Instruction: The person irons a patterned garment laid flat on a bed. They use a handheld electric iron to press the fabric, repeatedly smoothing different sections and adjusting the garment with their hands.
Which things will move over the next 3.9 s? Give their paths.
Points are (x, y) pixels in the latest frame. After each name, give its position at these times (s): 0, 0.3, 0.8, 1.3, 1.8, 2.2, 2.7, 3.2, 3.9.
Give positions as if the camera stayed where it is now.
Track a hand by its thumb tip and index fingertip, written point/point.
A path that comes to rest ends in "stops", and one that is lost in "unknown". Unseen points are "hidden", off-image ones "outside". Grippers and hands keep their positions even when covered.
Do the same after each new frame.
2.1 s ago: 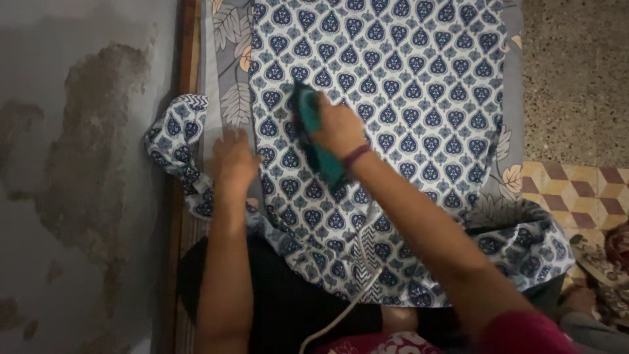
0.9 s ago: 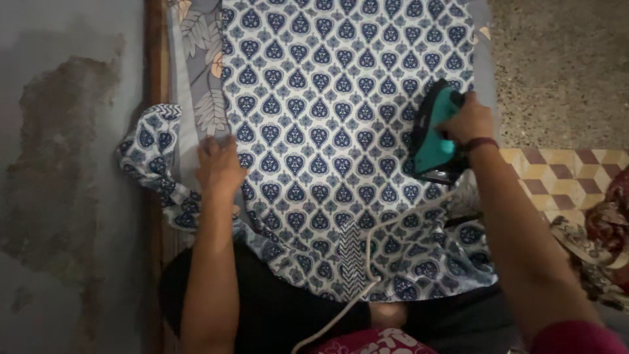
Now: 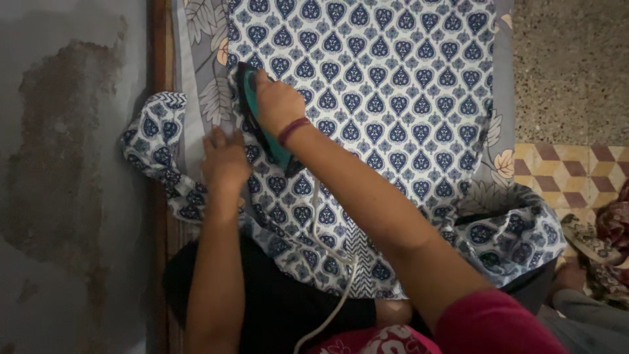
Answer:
teal and black electric iron: (267, 120) (305, 108) (447, 106) (400, 127) (291, 131) (337, 131) (459, 128) (405, 146) (291, 119)
left hand: (250, 165)/(237, 128) (253, 167)/(237, 126) (249, 167)/(235, 126) (242, 159)/(234, 124) (244, 166)/(236, 122) (247, 166)/(235, 121) (242, 163)/(235, 121) (241, 159)/(235, 121) (246, 168)/(214, 119)
right hand: (266, 97)/(265, 75) (303, 86)/(307, 63) (441, 99)/(467, 64) (398, 125)/(409, 85) (289, 112)/(283, 87) (332, 120)/(335, 89) (456, 122)/(483, 90) (406, 144)/(417, 103) (294, 97)/(286, 74)

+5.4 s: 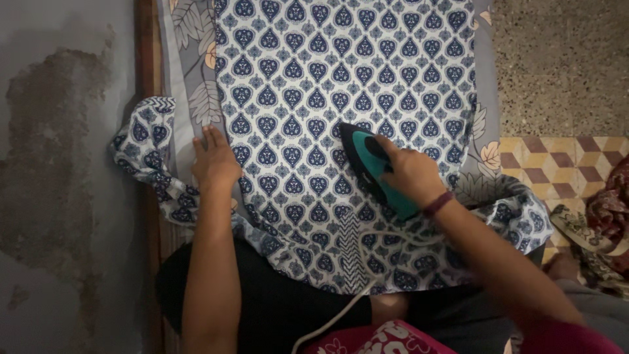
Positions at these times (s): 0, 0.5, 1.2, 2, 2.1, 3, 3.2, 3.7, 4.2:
teal and black electric iron: (382, 173) (371, 119) (372, 96) (372, 96) (372, 96) (361, 105) (339, 135) (323, 157) (309, 134)
left hand: (240, 172)/(209, 125) (247, 161)/(221, 129) (295, 155)/(282, 140) (342, 319)/(338, 309) (332, 330)/(321, 311) (379, 94)/(356, 59) (354, 131)/(339, 89) (335, 154)/(317, 114) (317, 120)/(307, 85)
right hand: (384, 177)/(379, 135) (373, 117)/(370, 80) (502, 149)/(525, 134) (513, 298)/(523, 297) (510, 305)/(514, 309) (512, 284)/(500, 293) (517, 280)/(503, 293) (514, 284)/(506, 304) (522, 288)/(519, 308)

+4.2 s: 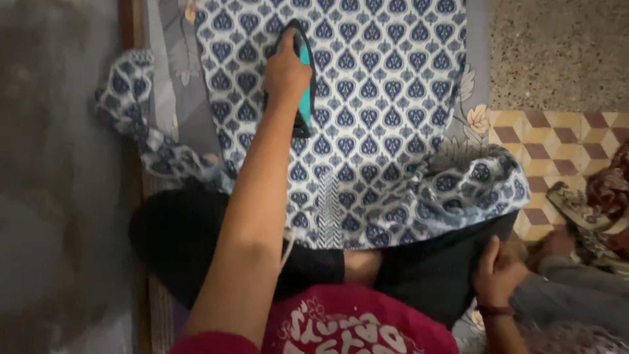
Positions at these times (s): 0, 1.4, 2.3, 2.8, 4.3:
teal and black electric iron: (292, 81) (254, 96) (234, 50) (264, 111) (281, 98)
left hand: (299, 66)/(290, 28) (251, 82)/(241, 47) (225, 31)/outside (263, 102)/(255, 64) (281, 88)/(278, 49)
right hand: (493, 238)/(490, 259) (450, 226)/(456, 223) (444, 233)/(451, 227) (448, 228)/(455, 227) (447, 229)/(453, 221)

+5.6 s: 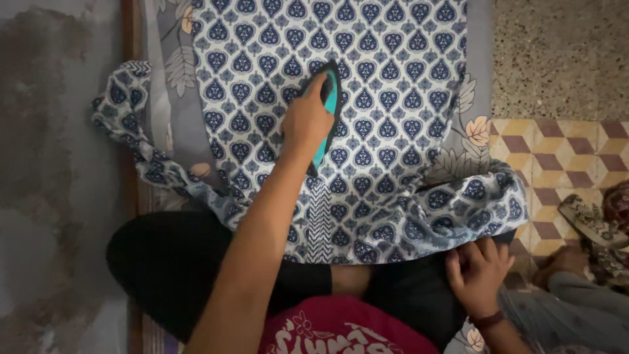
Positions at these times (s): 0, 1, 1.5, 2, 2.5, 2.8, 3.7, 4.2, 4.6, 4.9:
teal and black electric iron: (316, 118) (333, 109) (342, 104) (357, 68) (343, 122) (353, 96) (369, 103) (378, 116) (407, 83) (403, 94)
left hand: (323, 111)/(320, 72) (342, 96)/(347, 60) (349, 91)/(356, 58) (362, 51)/(376, 24) (358, 126)/(369, 92) (372, 90)/(384, 60) (393, 89)/(397, 80) (409, 102)/(415, 89) (442, 59)/(440, 53) (440, 76)/(441, 69)
right hand: (449, 254)/(458, 251) (450, 252)/(459, 249) (449, 254)/(459, 244) (444, 250)/(456, 246) (449, 251)/(459, 246) (446, 252)/(456, 248) (450, 246)/(460, 240) (451, 258)/(462, 254) (451, 276)/(463, 255) (452, 268)/(463, 248)

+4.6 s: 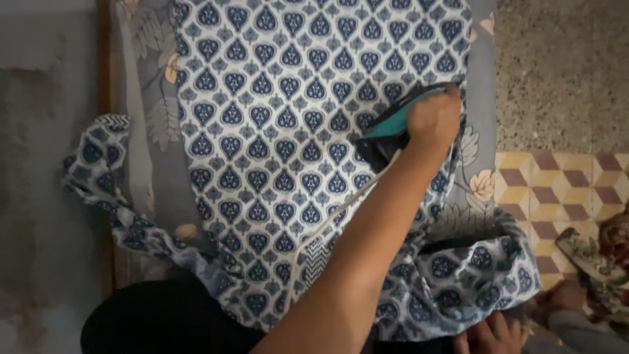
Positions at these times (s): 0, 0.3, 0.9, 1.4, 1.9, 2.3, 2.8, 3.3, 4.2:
teal and black electric iron: (409, 124) (404, 137) (397, 153) (398, 90) (367, 133) (350, 152) (360, 77) (342, 106) (301, 71)
left hand: (447, 101)/(446, 94) (446, 121)/(446, 112) (429, 139)/(433, 128) (429, 75)/(435, 64) (397, 128)/(395, 115) (381, 154)/(368, 137) (392, 80)/(375, 59) (373, 113)/(356, 91) (328, 78)/(301, 56)
right hand: (456, 330)/(469, 309) (457, 322)/(468, 302) (454, 309)/(464, 295) (457, 320)/(467, 301) (453, 307)/(465, 296) (452, 304)/(461, 294) (450, 318)/(460, 307) (448, 310)/(457, 300) (444, 307)/(452, 295)

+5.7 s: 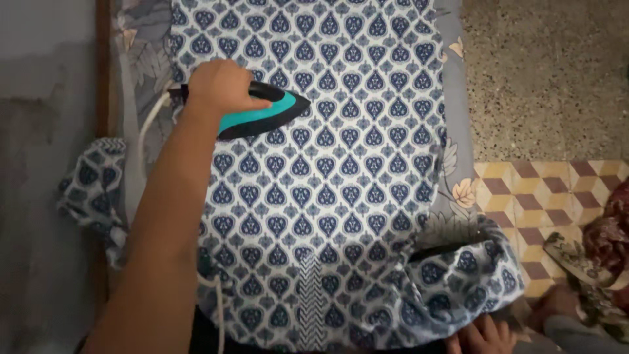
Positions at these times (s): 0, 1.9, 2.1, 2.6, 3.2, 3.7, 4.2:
teal and black electric iron: (246, 110) (213, 80) (209, 110) (143, 137) (132, 131) (122, 147) (122, 147)
left hand: (266, 110)/(240, 92) (237, 88)/(212, 67) (235, 112)/(206, 96) (154, 104)/(120, 109) (150, 110)/(109, 87) (302, 329)/(276, 288) (270, 292)/(261, 290)

